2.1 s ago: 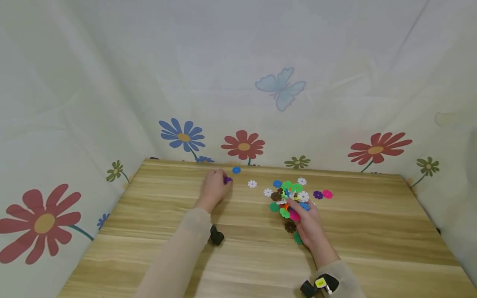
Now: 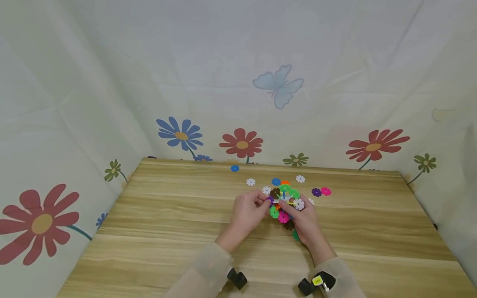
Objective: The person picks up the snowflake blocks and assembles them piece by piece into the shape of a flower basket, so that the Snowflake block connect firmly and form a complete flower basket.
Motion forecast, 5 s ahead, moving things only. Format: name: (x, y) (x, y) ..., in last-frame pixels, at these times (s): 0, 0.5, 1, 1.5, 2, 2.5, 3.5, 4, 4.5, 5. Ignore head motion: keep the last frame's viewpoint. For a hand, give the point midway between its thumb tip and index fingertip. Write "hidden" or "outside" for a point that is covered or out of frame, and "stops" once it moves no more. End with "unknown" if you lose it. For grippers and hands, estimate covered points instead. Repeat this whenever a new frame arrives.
multicolored snowflake block assembly: (286, 204) (287, 203) (279, 196) (276, 197) (283, 204) (288, 201) stops
purple snowflake block: (271, 200) (271, 199) (262, 193) (264, 193) (269, 202) (276, 195) (277, 195) hidden hidden hidden
left hand: (265, 201) (266, 201) (259, 193) (257, 193) (262, 201) (263, 199) (260, 193) (262, 191) (266, 196) (266, 199)
right hand: (277, 195) (277, 196) (280, 193) (277, 195) (281, 190) (288, 191) (288, 190) (286, 191) stops

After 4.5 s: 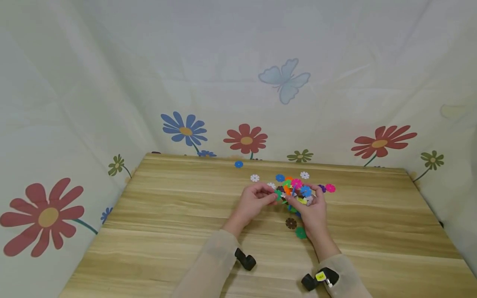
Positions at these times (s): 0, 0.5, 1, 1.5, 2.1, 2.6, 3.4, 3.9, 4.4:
white snowflake block: (255, 178) (255, 178) (255, 178) (255, 178) (256, 188) (255, 186) (276, 189) (279, 192) (282, 193)
left hand: (270, 193) (270, 195) (270, 196) (257, 180) (254, 188) (252, 184) (270, 185) (273, 188) (276, 189)

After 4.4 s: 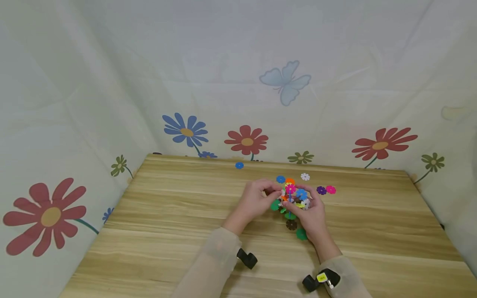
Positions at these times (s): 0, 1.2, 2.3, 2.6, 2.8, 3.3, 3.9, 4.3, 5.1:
blue snowflake block: (239, 166) (241, 166) (237, 185) (247, 186) (260, 183) (276, 189) (282, 191) stops
left hand: (277, 190) (239, 168) (236, 184) (244, 184) (255, 182) (271, 188) (274, 190) stops

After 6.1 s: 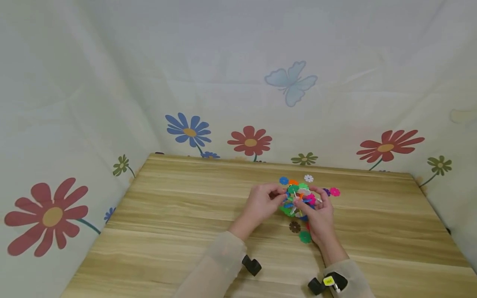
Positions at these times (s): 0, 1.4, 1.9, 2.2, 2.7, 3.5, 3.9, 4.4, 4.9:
multicolored snowflake block assembly: (300, 201) (313, 195) (314, 194) (313, 194) (308, 194) (304, 194) (304, 194) (303, 194) (312, 191)
brown snowflake block: (294, 227) (294, 227) (295, 226) (291, 221) (282, 189) (288, 193) (288, 195) (289, 194) (302, 185)
left hand: (282, 194) (283, 203) (290, 226) (286, 219) (275, 187) (282, 193) (283, 194) (284, 193) (271, 188)
right hand: (296, 192) (310, 190) (312, 189) (311, 189) (305, 190) (299, 191) (299, 192) (297, 192) (309, 186)

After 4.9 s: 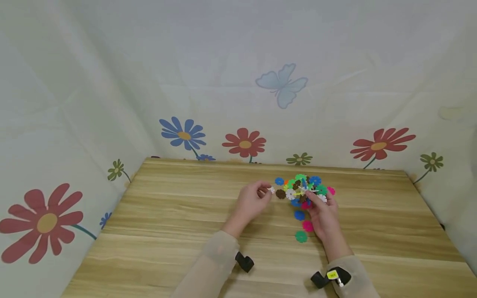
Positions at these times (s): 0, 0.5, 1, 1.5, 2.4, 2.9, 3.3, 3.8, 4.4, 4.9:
multicolored snowflake block assembly: (307, 191) (307, 192) (301, 195) (294, 202) stops
brown snowflake block: (297, 185) (297, 184) (292, 187) (281, 200) hidden hidden hidden hidden hidden hidden
white snowflake block: (271, 190) (271, 199) (266, 204) (269, 186) (280, 192) (280, 193) (280, 194) (281, 195) stops
left hand: (266, 189) (266, 201) (263, 203) (262, 185) (273, 190) (272, 189) (274, 190) (275, 193) stops
right hand: (303, 186) (304, 187) (300, 188) (289, 193) stops

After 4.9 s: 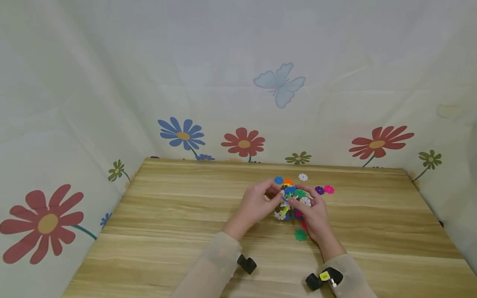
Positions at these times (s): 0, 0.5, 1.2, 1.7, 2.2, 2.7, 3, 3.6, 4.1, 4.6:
multicolored snowflake block assembly: (293, 203) (293, 202) (299, 197) (313, 190) (309, 192) (299, 195) (298, 195) (298, 196) (299, 197) (308, 192)
green snowflake block: (301, 235) (301, 235) (301, 235) (300, 234) (282, 207) (284, 196) (284, 194) (281, 191) (284, 194) (293, 189)
left hand: (276, 193) (275, 194) (264, 193) (295, 232) (280, 208) (277, 193) (276, 192) (275, 191) (277, 193) (282, 194)
right hand: (286, 191) (286, 191) (298, 188) (315, 182) (311, 184) (296, 187) (293, 188) (292, 188) (291, 190) (301, 185)

